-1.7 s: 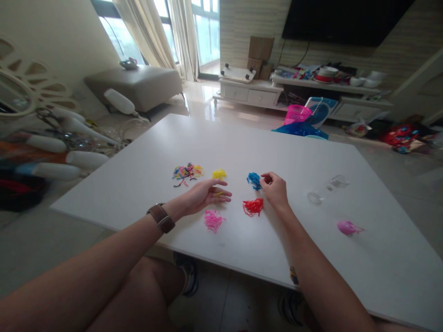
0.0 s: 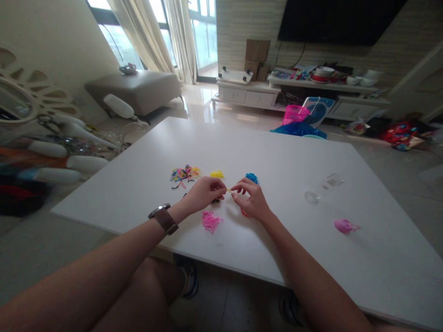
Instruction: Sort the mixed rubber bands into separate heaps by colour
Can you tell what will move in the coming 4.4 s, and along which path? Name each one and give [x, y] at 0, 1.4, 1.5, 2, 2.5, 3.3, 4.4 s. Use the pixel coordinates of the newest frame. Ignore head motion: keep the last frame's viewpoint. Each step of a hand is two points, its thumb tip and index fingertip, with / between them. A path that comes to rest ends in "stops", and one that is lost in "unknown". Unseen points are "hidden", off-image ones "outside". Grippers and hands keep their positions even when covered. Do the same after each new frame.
black rubber band: [185, 195] [185, 195] [185, 195] hidden hidden [184, 194] [229, 201]
left hand: [228, 192]/[227, 194] [219, 183]/[218, 183] [214, 181]/[213, 180] [213, 175]/[208, 174] [193, 172]/[190, 170] [183, 196]/[183, 196] [222, 200]/[222, 201]
right hand: [232, 194]/[230, 193] [244, 180]/[244, 178] [244, 180]/[245, 179] [243, 182]/[242, 180] [243, 184]/[242, 181] [242, 184]/[241, 184] [228, 198]/[227, 202]

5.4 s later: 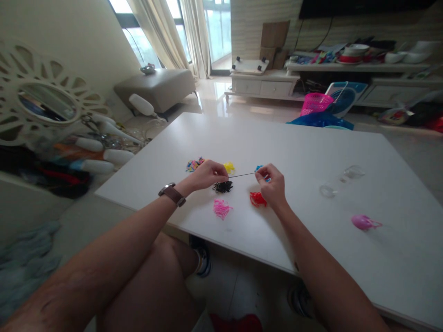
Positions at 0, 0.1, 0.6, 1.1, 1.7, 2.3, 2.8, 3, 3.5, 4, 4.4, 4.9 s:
black rubber band: [242, 175] [242, 174] [218, 181] hidden hidden hidden hidden hidden hidden hidden hidden hidden
black rubber band: hidden hidden hidden hidden hidden [205, 172] [234, 186] [235, 186] [237, 183] [241, 176] [237, 181] [236, 181]
left hand: [228, 180]/[227, 181] [229, 180]/[228, 181] [219, 179]/[219, 181] [214, 179]/[211, 184] [189, 182]/[189, 181] [207, 175]/[204, 173] [232, 187]/[234, 184] [233, 188]/[234, 183] [234, 185]/[233, 186] [229, 179]/[228, 181] [233, 184]/[233, 185] [234, 186]/[235, 177]
right hand: [256, 173]/[257, 176] [258, 173]/[258, 175] [251, 174]/[251, 171] [249, 177]/[248, 174] [249, 177]/[248, 176] [248, 178]/[246, 180] [236, 188]/[236, 188] [240, 185]/[238, 188] [240, 183]/[240, 186] [253, 173]/[253, 177] [242, 180]/[242, 184] [241, 182]/[241, 183]

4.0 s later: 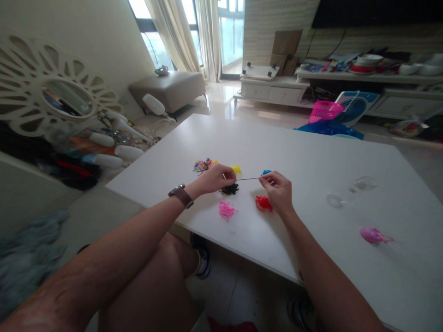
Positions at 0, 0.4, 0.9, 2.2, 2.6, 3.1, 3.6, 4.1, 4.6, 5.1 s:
left hand: [235, 182]/[235, 183] [239, 187]/[239, 188] [240, 188]/[242, 180] [239, 184]/[239, 186] [238, 180]/[238, 182] [242, 186]/[243, 181] [243, 184]/[243, 186] stops
right hand: [260, 177]/[260, 181] [249, 183]/[248, 187] [248, 185]/[247, 186] [250, 185]/[249, 188] [260, 178]/[260, 182] [251, 183]/[250, 186] stops

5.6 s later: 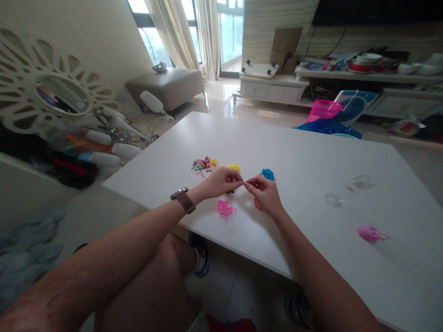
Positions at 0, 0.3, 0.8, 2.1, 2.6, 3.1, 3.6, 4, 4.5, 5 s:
black rubber band: [244, 183] [243, 180] [222, 185] hidden hidden hidden hidden hidden hidden hidden
red rubber band: hidden hidden hidden hidden [241, 185] [241, 188] [244, 185] [247, 182] [253, 179] [264, 197]
left hand: [244, 183]/[242, 187] [242, 179]/[240, 181] [222, 186]/[221, 189] [226, 180]/[225, 180] [242, 188]/[239, 185] [242, 189]/[241, 187] [240, 187]/[239, 189] [241, 185]/[239, 187] [244, 184]/[243, 185] [235, 180]/[237, 179]
right hand: [244, 183]/[245, 186] [244, 185]/[246, 188] [246, 183]/[246, 184] [247, 183]/[246, 185] [241, 187]/[241, 187] [242, 188]/[242, 191] [247, 184]/[247, 187] [255, 179]/[255, 183] [257, 180]/[258, 182] [268, 199]/[267, 201]

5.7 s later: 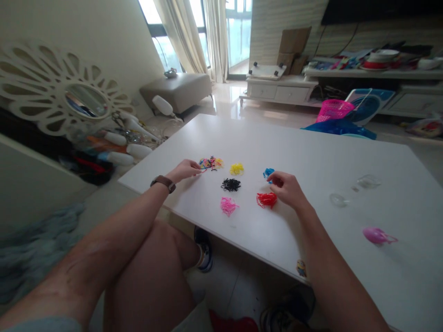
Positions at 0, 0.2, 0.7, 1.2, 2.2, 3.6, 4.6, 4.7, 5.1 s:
blue rubber band: hidden hidden hidden hidden [246, 186] [252, 181] [261, 174] [275, 172] hidden
left hand: [204, 173]/[201, 173] [205, 174]/[203, 171] [206, 173]/[203, 172] [205, 171]/[204, 168] [244, 187]/[243, 188] [250, 185]/[248, 186] [248, 180]/[248, 182] [246, 179]/[250, 181] [249, 185]/[246, 177]
right hand: [274, 186]/[268, 183] [272, 186]/[267, 184] [270, 187]/[265, 186] [268, 187]/[264, 186] [247, 189]/[248, 191] [256, 182]/[257, 186] [265, 175]/[266, 178] [276, 171]/[277, 173] [276, 172]/[279, 177]

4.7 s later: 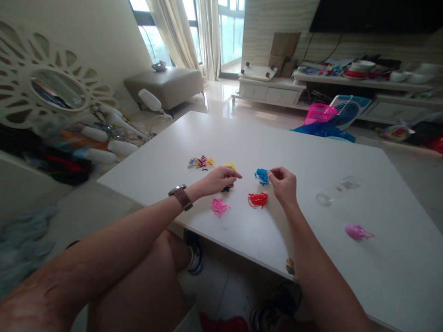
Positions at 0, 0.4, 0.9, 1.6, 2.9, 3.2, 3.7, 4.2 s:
red rubber band: hidden [239, 182] [241, 187] [244, 183] [262, 194] hidden hidden hidden
left hand: [237, 180]/[242, 181] [240, 186]/[238, 177] [240, 189]/[241, 180] [240, 187]/[240, 188] [234, 180]/[237, 179] [218, 169]/[219, 168] [203, 172]/[205, 170] [205, 173]/[207, 170]
right hand: [267, 171]/[267, 174] [266, 173]/[269, 177] [242, 186]/[242, 187] [246, 183]/[247, 185] [265, 192]/[264, 195] [266, 190]/[265, 193] [263, 189]/[261, 189] [260, 188]/[259, 189]

